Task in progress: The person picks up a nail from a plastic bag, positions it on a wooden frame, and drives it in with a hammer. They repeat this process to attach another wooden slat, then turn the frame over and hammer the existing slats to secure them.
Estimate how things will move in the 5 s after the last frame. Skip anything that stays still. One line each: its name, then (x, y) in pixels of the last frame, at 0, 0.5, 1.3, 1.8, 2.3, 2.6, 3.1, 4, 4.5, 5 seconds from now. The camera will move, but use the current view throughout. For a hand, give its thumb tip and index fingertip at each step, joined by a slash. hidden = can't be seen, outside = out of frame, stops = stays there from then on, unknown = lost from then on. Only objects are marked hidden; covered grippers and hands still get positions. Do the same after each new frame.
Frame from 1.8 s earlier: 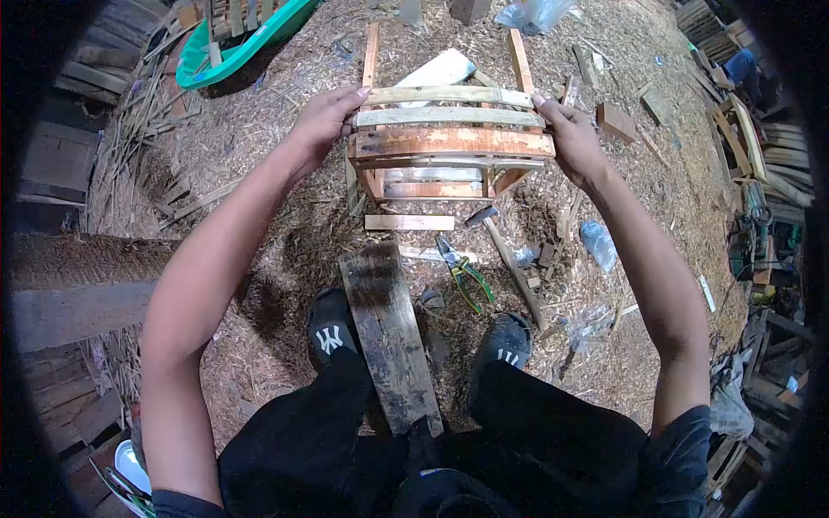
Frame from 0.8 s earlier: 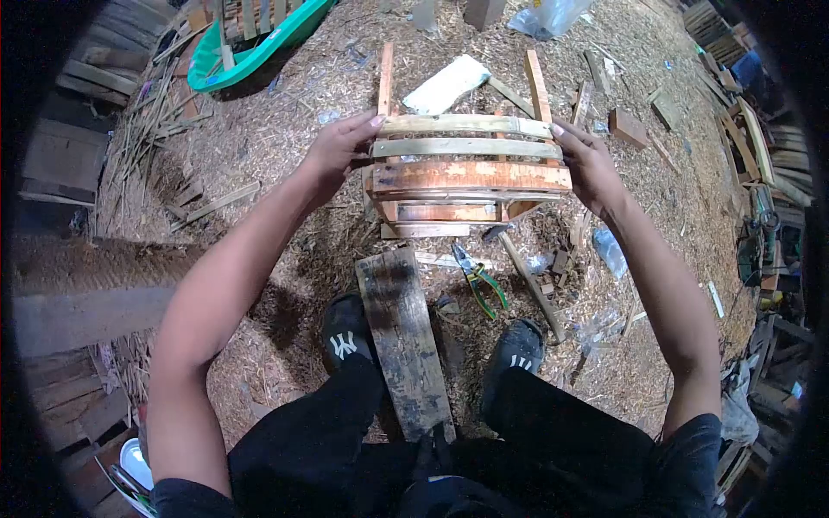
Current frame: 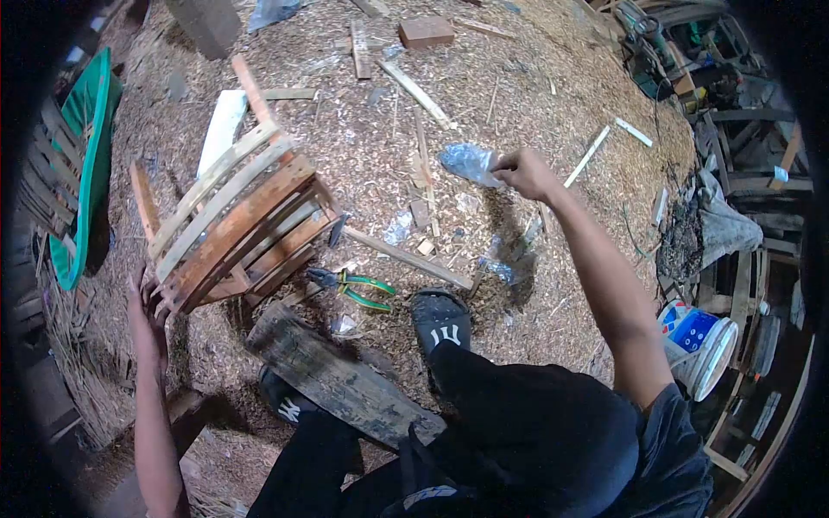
pale curved wooden slat: (210, 184) (206, 183) (208, 182) (208, 181) (195, 189) (175, 213) (168, 229) (164, 241) (162, 245) (187, 197)
small metal nail: hidden hidden hidden hidden (393, 105) (196, 146) (136, 246) (141, 253) (138, 259) (143, 261)
right hand: (497, 175)/(496, 171) (470, 162)/(469, 155) (491, 156)/(485, 157) (489, 151)/(488, 146) (408, 92)/(405, 93) (203, 144)/(200, 135) (138, 243)/(140, 234) (145, 248)/(142, 241) (143, 255)/(145, 249) (144, 259)/(143, 255)

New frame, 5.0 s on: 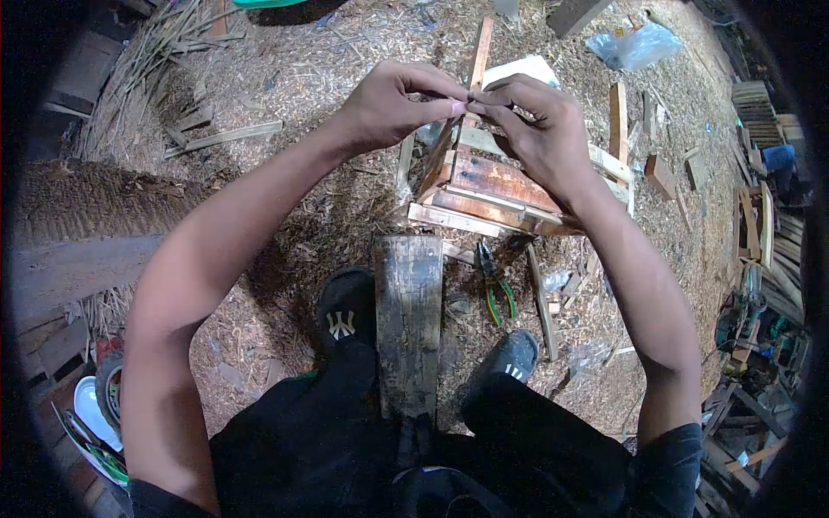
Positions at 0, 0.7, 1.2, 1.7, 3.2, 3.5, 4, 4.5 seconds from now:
wooden-handled hammer: (540, 295) (540, 295) (540, 295) (540, 295) (686, 188) (553, 130) (543, 129) (544, 118)
right hand: (487, 107)/(486, 102) (481, 111)/(486, 105) (504, 76)/(501, 98) (692, 215)/(664, 204) (692, 243)/(695, 204) (610, 197)/(588, 137) (599, 196)/(575, 135) (605, 187)/(595, 126)

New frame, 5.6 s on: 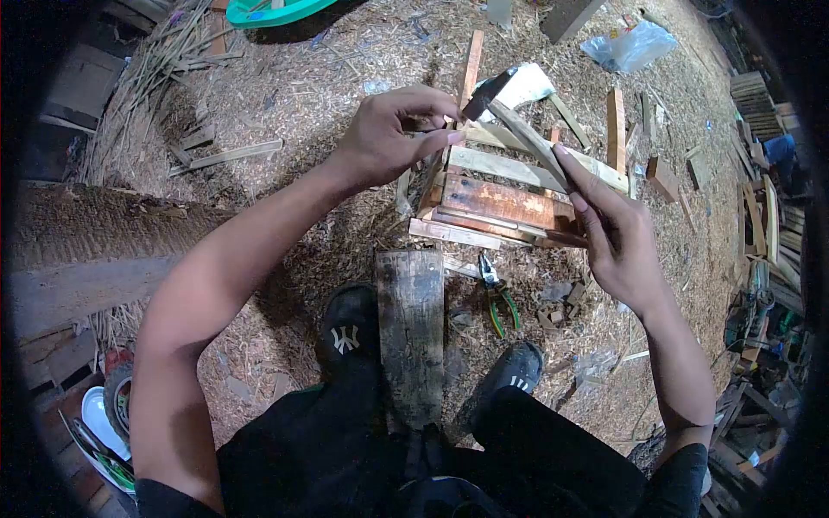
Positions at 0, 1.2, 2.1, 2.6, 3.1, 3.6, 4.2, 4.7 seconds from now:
wooden-handled hammer: (531, 139) (551, 108) (560, 106) (521, 145) (575, 102) (522, 150) stops
right hand: (582, 202)/(559, 149) (592, 188)/(572, 129) (600, 203)/(571, 140) (595, 203)/(558, 154) (607, 192)/(606, 122) (583, 221)/(547, 166) stops

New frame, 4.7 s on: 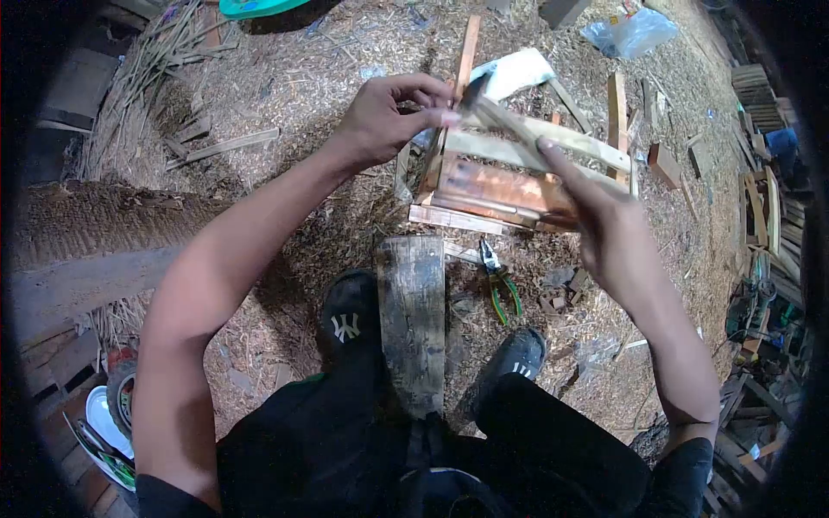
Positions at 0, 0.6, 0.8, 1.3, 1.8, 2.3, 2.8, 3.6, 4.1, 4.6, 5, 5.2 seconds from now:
wooden chair-like frame: (521, 190) (520, 187) (523, 190) (522, 187) (524, 191) (541, 185) (547, 190) (545, 197) stops
pale curved wooden slat: (547, 131) (547, 128) (542, 129) (542, 126) (541, 131) (553, 128) (578, 137) (577, 151) stops
wooden-handled hammer: (521, 133) (531, 127) (604, 67) (533, 116) (538, 99) (638, 141) (640, 191) stops
left hand: (449, 122)/(451, 103) (452, 186)/(439, 91) (452, 189)/(432, 90) (453, 177)/(431, 89) (451, 179)/(426, 98) (485, 145)/(480, 88) (567, 139)/(563, 118) (556, 151)/(564, 135) (549, 148)/(552, 133) stops
right hand: (587, 203)/(549, 149) (593, 201)/(554, 143) (631, 163)/(624, 95) (590, 191)/(564, 131) (582, 196)/(551, 130) (645, 182)/(647, 164) (639, 207)/(629, 205) (628, 218)/(622, 216) stops

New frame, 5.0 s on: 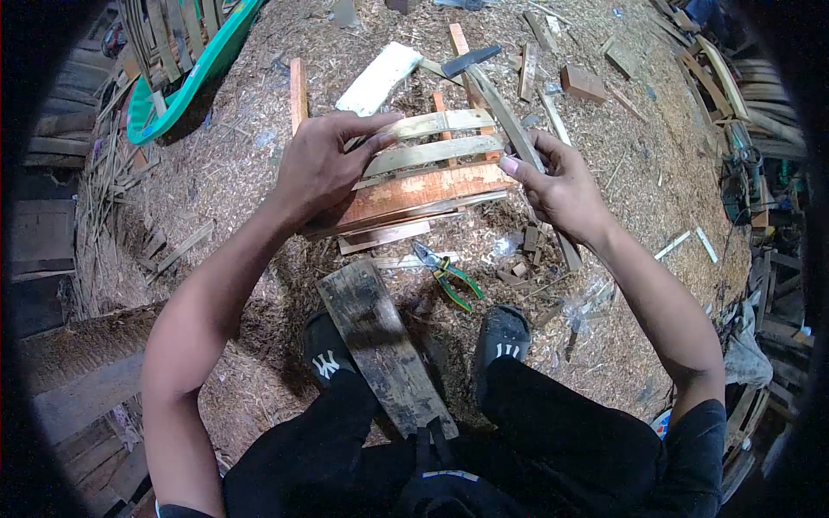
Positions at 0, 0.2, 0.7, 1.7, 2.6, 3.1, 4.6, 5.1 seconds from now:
wooden chair-like frame: (403, 190) (403, 191) (402, 188) (414, 186) (424, 176) (423, 177) (415, 188) (412, 191)
pale curved wooden slat: (411, 126) (411, 126) (409, 124) (427, 126) (430, 120) (430, 123) (413, 127) (409, 128)
wooden-handled hammer: (513, 129) (514, 130) (517, 131) (511, 235) stops
right hand: (503, 163)/(509, 160) (503, 163)/(509, 159) (507, 156)/(512, 164) (541, 225)/(539, 220) (592, 220)/(592, 216) (613, 215)/(601, 219) (511, 108)/(502, 99) (495, 110)/(491, 103)

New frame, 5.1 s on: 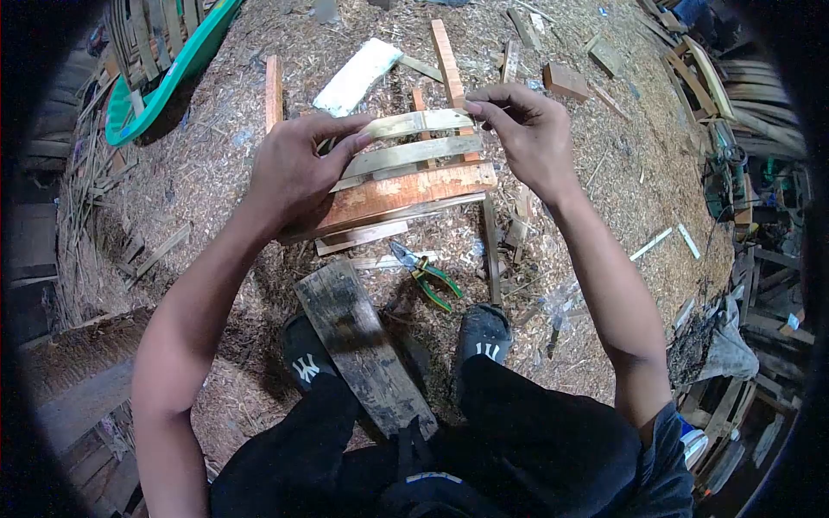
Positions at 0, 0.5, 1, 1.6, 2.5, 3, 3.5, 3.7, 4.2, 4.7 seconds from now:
wooden chair-like frame: (389, 192) (390, 193) (388, 190) (393, 175) stops
pale curved wooden slat: (386, 127) (385, 128) (382, 126) (455, 112) stops
left hand: (358, 141)/(361, 123) (362, 140)/(363, 122) (361, 138)/(361, 121) (431, 103)/(427, 87) (453, 104)/(451, 92) (457, 105)/(453, 93) (454, 102)/(457, 94) (454, 103)/(459, 97) (461, 107)/(460, 105) (458, 110)/(462, 104)
right hand: (475, 107)/(471, 101) (474, 110)/(470, 104) (477, 114)/(474, 105) (479, 97)/(474, 89) (475, 106)/(476, 94) (476, 107)/(475, 96) (478, 105)/(477, 97) (478, 107)/(477, 99) (511, 184)/(513, 197) (494, 248)/(496, 234)

